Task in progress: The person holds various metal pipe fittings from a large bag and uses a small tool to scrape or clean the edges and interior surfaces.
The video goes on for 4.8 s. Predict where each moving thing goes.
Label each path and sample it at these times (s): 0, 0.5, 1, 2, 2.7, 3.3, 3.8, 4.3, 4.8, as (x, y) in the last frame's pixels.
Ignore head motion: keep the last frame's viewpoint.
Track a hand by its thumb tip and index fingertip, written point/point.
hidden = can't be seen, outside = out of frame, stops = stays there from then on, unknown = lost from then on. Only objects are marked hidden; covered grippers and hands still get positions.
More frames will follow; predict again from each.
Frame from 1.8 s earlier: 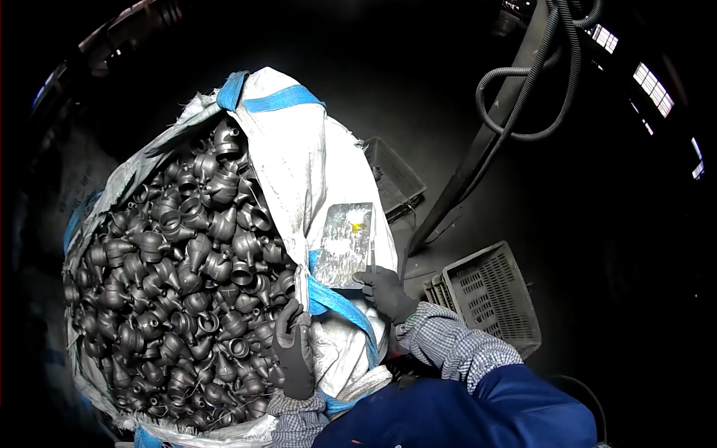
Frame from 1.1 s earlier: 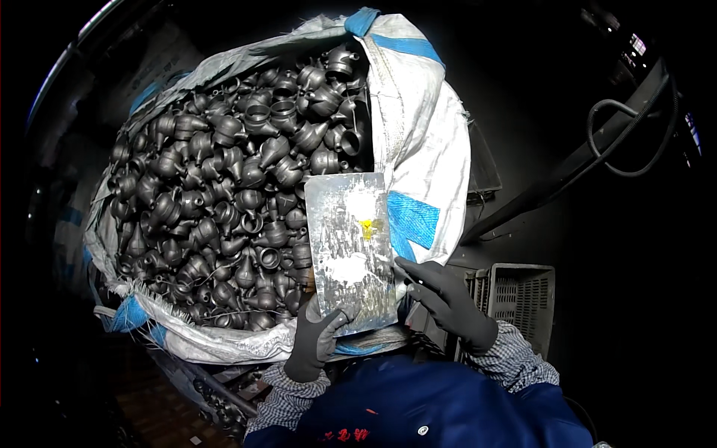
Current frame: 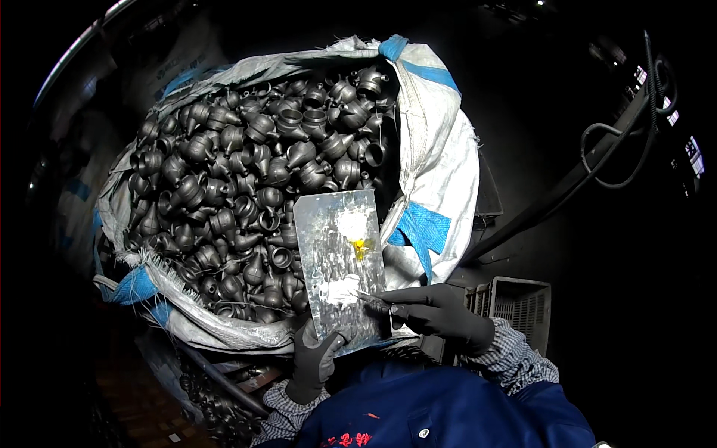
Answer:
metal mixing plate with putty: (342, 270) (346, 281) (344, 281) (344, 283) (353, 296) (355, 299) (357, 297) (360, 298) (364, 300)
thin metal scraper blade: (375, 299) (383, 249) (396, 239) (384, 247) (386, 256) (390, 262) (391, 264) (393, 261) (398, 256)
left hand: (345, 331)/(339, 313) (345, 345)/(340, 329) (344, 343)/(337, 331) (346, 346)/(338, 329) (349, 354)/(341, 336) (348, 356)/(339, 333) (351, 355)/(340, 334) (353, 352)/(345, 333) (357, 354)/(347, 333)
right hand: (399, 313)/(380, 292) (410, 271)/(394, 243) (422, 266)/(407, 242) (415, 267)/(398, 241) (414, 270)/(395, 252) (417, 276)/(401, 259) (415, 276)/(400, 257) (417, 273)/(402, 257) (420, 274)/(406, 254)

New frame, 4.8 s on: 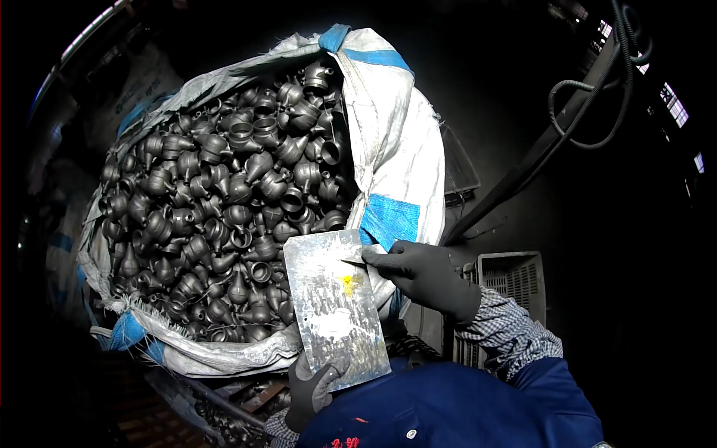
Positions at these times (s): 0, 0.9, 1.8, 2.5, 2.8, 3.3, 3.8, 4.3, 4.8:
metal mixing plate with putty: (336, 308) (340, 307) (338, 308) (340, 306) (341, 306) (342, 306) (355, 296) (375, 270) (412, 199)
thin metal scraper blade: (358, 261) (358, 263) (362, 265) (359, 262) (362, 260) (371, 259) (384, 252) (412, 231) (451, 222)
left hand: (338, 364)/(326, 344) (339, 363)/(327, 342) (339, 363)/(328, 343) (337, 360)/(328, 341) (339, 360)/(330, 339) (342, 355)/(333, 337) (352, 345)/(342, 325) (367, 318)/(363, 300) (408, 217)/(412, 211)
right hand: (385, 276)/(365, 258) (382, 275)/(367, 258) (390, 273)/(371, 258) (382, 274)/(364, 260) (385, 273)/(368, 256) (398, 274)/(380, 255) (408, 263)/(389, 246) (432, 240)/(418, 227) (458, 228)/(446, 221)

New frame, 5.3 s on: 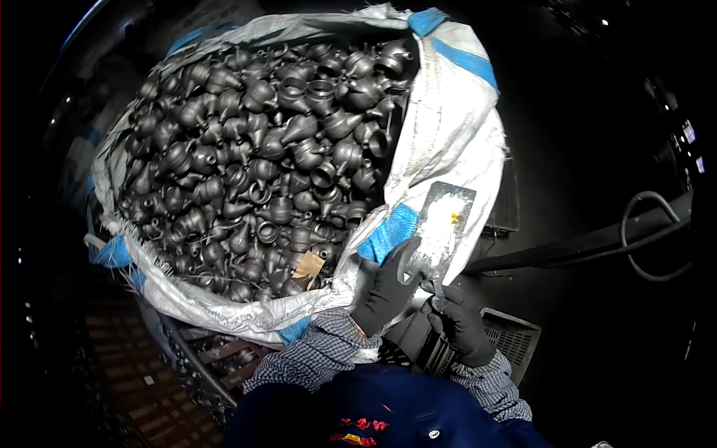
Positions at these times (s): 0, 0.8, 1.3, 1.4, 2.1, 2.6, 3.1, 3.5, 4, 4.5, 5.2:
metal mixing plate with putty: (439, 232) (423, 226) stops
thin metal scraper blade: (437, 287) (347, 291) (341, 263) (333, 246) (280, 225) (303, 220) (293, 242) (267, 310) (258, 322) (276, 330) (270, 329)
cast metal pipe fitting: hidden (305, 288) (285, 258) (273, 263) (270, 290) (271, 289) (267, 316) (246, 315) (245, 318) (248, 318) (251, 323)
left hand: (420, 273)/(417, 242) (315, 295)/(311, 279) (277, 264)/(278, 241) (254, 270)/(267, 243) (270, 317)/(262, 265) (241, 312)/(265, 285) (293, 350)/(250, 285) (272, 338)/(219, 293) (273, 344)/(219, 295) (269, 345)/(224, 294) (279, 350)/(226, 297)
right hand: (436, 299)/(425, 286) (346, 305)/(335, 298) (330, 287)/(329, 279) (321, 272)/(321, 261) (271, 261)/(263, 247) (285, 268)/(278, 251) (276, 288)/(267, 269) (289, 334)/(271, 305) (301, 345)/(260, 321) (302, 345)/(285, 325) (303, 344)/(281, 319)

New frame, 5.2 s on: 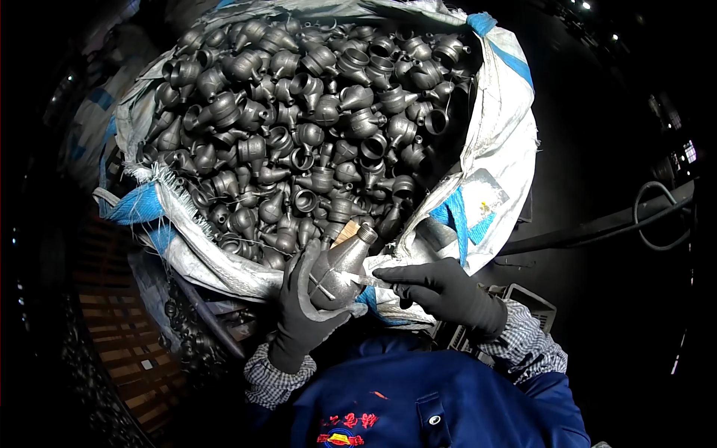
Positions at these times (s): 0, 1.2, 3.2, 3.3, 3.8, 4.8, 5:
thin metal scraper blade: (365, 280) (369, 282) (407, 225) (410, 224) (374, 282) (379, 292) (375, 298)
cast metal pipe fitting: (337, 277) (338, 277) (354, 284) (356, 283) (348, 281) stops
left hand: (362, 308)/(313, 245) (359, 310)/(315, 248) (365, 318)/(328, 253) stops
right hand: (403, 293)/(380, 267) (411, 295)/(382, 275) (404, 266)/(399, 224) (401, 264)/(399, 224) (413, 300)/(395, 276) (419, 305)/(395, 288) (418, 307)/(395, 289)

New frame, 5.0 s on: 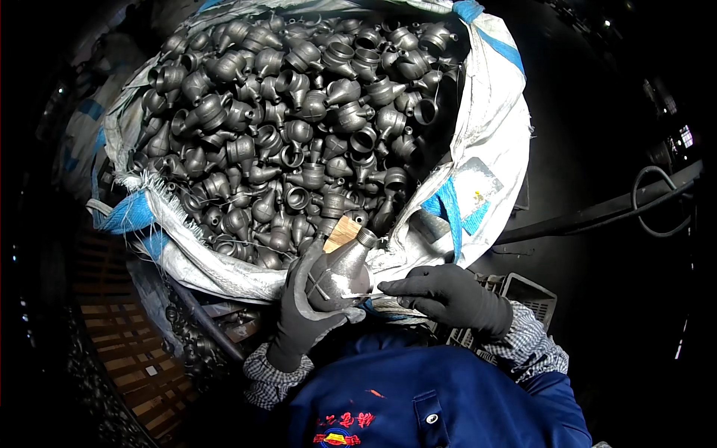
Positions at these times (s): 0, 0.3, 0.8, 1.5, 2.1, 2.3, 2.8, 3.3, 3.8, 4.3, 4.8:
thin metal scraper blade: (365, 295) (406, 244) (401, 255) (411, 246) (407, 246) (407, 246) (409, 244) (411, 239) (413, 238) (393, 243) (403, 205)
cast metal pipe fitting: (338, 277) (347, 277) (360, 274) (368, 273) (364, 263) (364, 263) (362, 261) (365, 259) (366, 259) (354, 259) (369, 270)
left hand: (358, 313)/(315, 248) (360, 313)/(320, 248) (373, 294)/(346, 242) (358, 293)/(347, 247) (360, 294)/(372, 268) (361, 294)/(375, 279) (364, 299)/(366, 287) (361, 291)/(345, 249) (358, 302)/(350, 263) (334, 285)/(321, 236) (346, 298)/(336, 243)
right hand: (410, 302)/(386, 285) (398, 276)/(390, 274) (391, 285)/(385, 287) (398, 270)/(401, 276) (395, 269)/(400, 282) (394, 268)/(403, 281) (392, 264)/(393, 273) (389, 274)/(384, 282) (397, 261)/(399, 273) (388, 273)/(381, 282) (382, 242)/(381, 208)

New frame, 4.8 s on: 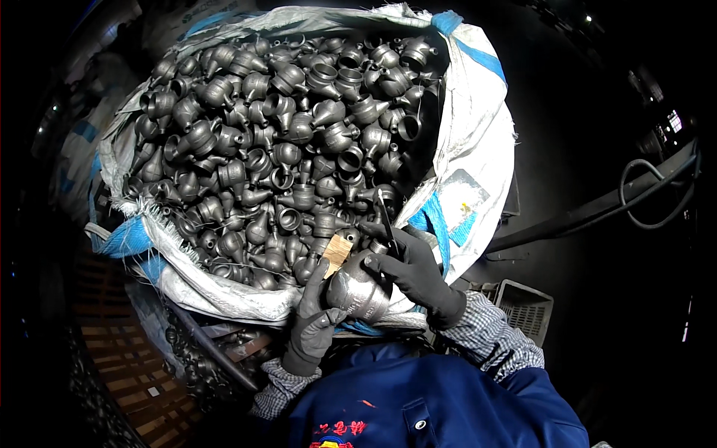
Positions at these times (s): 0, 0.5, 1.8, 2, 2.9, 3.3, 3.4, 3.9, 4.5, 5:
thin metal scraper blade: (387, 224) (367, 262) (366, 235) (370, 236) (366, 230) (386, 222) (399, 217) (382, 240) (377, 239) (376, 244)
cast metal pipe fitting: (358, 288) (343, 286) (354, 296) (358, 296) (355, 295) (356, 292) (357, 283) (345, 291) (342, 305) (333, 303)
left hand: (338, 315)/(326, 263) (343, 313)/(314, 256) (357, 321)/(328, 259) (360, 321)/(328, 261) (350, 320)/(330, 262) (319, 300)/(325, 267) (299, 293)/(312, 267) (291, 303)/(293, 273) (294, 277)/(327, 265) (304, 284)/(324, 264)
right hand: (368, 261)/(367, 228) (395, 289)/(380, 256) (359, 289)/(364, 231) (363, 287)/(366, 234) (363, 276)/(355, 232) (369, 253)/(365, 241) (377, 245)/(374, 245) (371, 262)/(362, 267) (364, 268)/(350, 263) (365, 274)/(357, 256)

